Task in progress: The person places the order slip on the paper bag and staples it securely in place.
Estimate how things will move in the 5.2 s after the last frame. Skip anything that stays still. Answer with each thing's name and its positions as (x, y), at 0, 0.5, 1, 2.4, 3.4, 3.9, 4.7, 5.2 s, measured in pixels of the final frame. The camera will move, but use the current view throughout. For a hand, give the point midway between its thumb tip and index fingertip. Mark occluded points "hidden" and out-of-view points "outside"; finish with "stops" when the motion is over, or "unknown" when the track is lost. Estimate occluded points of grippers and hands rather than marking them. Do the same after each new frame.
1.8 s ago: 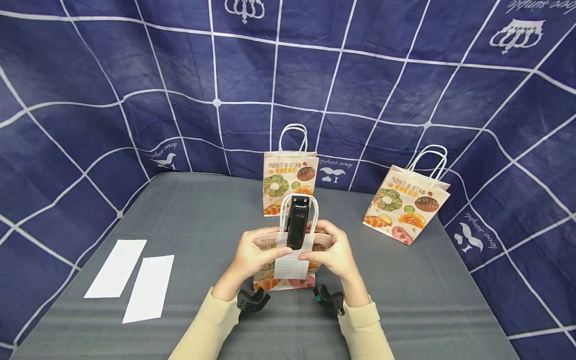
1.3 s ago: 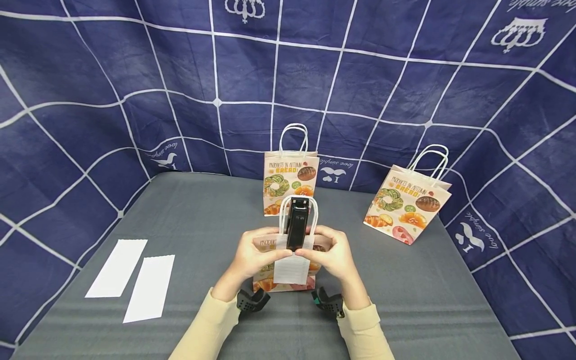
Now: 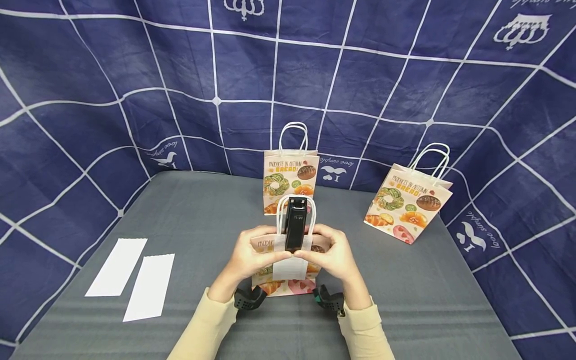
bread-print paper bag: (286, 265) (286, 268) (286, 270) (288, 275) (288, 275) (287, 274) (278, 256) (257, 243)
white order slip: (291, 258) (292, 262) (292, 264) (294, 269) (294, 268) (295, 266) (282, 245) (259, 231)
black stapler: (295, 224) (297, 229) (300, 229) (314, 229) (327, 227) (331, 222) (344, 216) (357, 222)
left hand: (283, 248) (284, 249) (285, 250) (293, 253) (284, 250) (264, 254) (245, 235) (219, 220)
right hand: (295, 247) (296, 249) (298, 249) (308, 242) (320, 237) (324, 236) (353, 227) (366, 233)

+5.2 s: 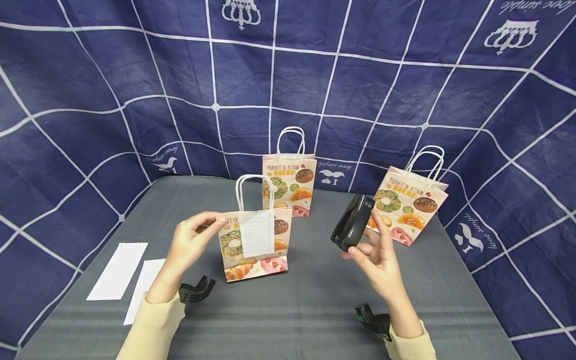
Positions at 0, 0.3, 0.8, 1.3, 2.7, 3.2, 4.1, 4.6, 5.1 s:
bread-print paper bag: (256, 244) (245, 234) (226, 221) (214, 211) (194, 196) stops
white order slip: (257, 233) (247, 223) (227, 210) (214, 200) (194, 184) stops
black stapler: (353, 222) (360, 228) (373, 234) (377, 244) (385, 265) (386, 269) (379, 268) stops
left hand: (218, 222) (205, 215) (186, 202) (172, 192) (151, 176) (148, 175) (148, 181) (145, 188) (142, 198)
right hand: (362, 233) (369, 236) (382, 243) (386, 250) (391, 266) (392, 268) (392, 269) (392, 268) (398, 262)

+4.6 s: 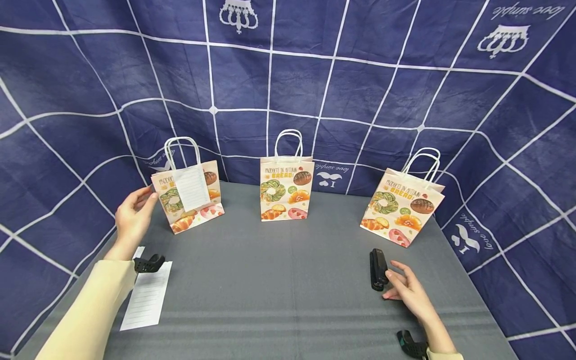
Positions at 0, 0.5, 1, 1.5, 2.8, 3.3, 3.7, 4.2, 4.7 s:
left hand: (143, 191) (139, 201) (143, 215) (148, 236) (151, 269) (151, 273) (149, 274) stops
right hand: (390, 269) (396, 263) (384, 246) (365, 228) (328, 198) (317, 193) (314, 190) (311, 185) (308, 187)

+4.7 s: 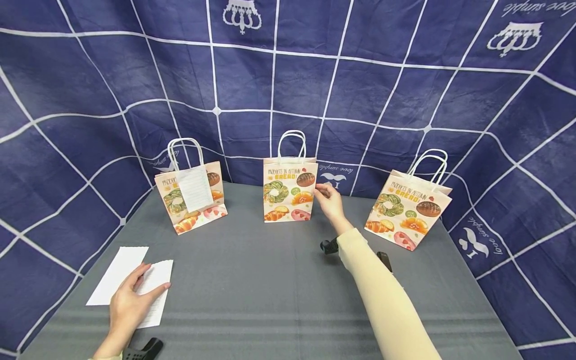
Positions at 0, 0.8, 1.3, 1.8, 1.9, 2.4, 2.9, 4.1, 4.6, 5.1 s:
bread-print paper bag: (290, 190) (289, 190) (290, 191) (290, 191) (291, 192) (291, 195) (292, 199) (300, 220) (300, 231) (300, 238)
white order slip: (150, 293) (152, 295) (152, 294) (160, 294) (160, 294) (172, 296) (196, 284) (232, 272) (245, 269) (263, 253)
left hand: (150, 277) (153, 277) (152, 277) (154, 279) (155, 279) (166, 275) (182, 265) (221, 248) (236, 245) (252, 239)
right hand: (312, 189) (311, 191) (312, 192) (312, 193) (312, 194) (312, 197) (314, 201) (325, 225) (327, 234) (327, 242)

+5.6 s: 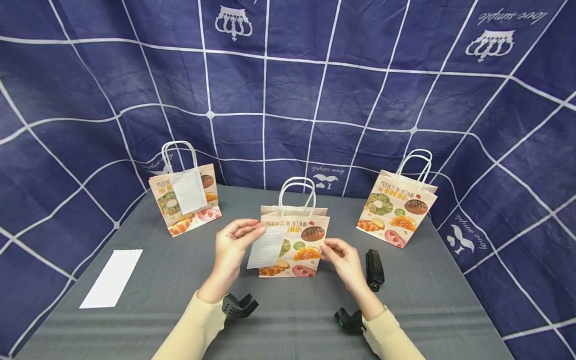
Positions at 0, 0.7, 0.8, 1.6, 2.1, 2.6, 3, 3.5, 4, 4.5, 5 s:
white order slip: (267, 246) (281, 245) (282, 244) (285, 245) (286, 246) (284, 241) (286, 241) (287, 241) (289, 242) (288, 244) (286, 245)
left hand: (257, 228) (268, 227) (268, 227) (270, 228) (270, 231) (262, 225) (256, 212) (272, 219) (273, 226) (270, 229) (269, 229)
right hand: (319, 248) (318, 250) (318, 250) (331, 232) (303, 231) (301, 231) (303, 229) (302, 229) (303, 230) (303, 230) (318, 218)

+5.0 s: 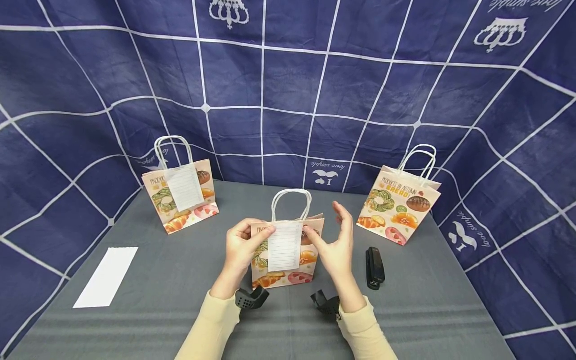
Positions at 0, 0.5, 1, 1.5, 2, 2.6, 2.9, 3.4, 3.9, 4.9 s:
black stapler: (375, 268) (375, 268) (375, 268) (375, 268) (375, 268) (375, 268) (375, 268) (375, 270) (373, 264) (367, 253)
right hand: (318, 218) (307, 224) (306, 228) (315, 226) (349, 224) (363, 242) (368, 249) (364, 256) (362, 252) (360, 238)

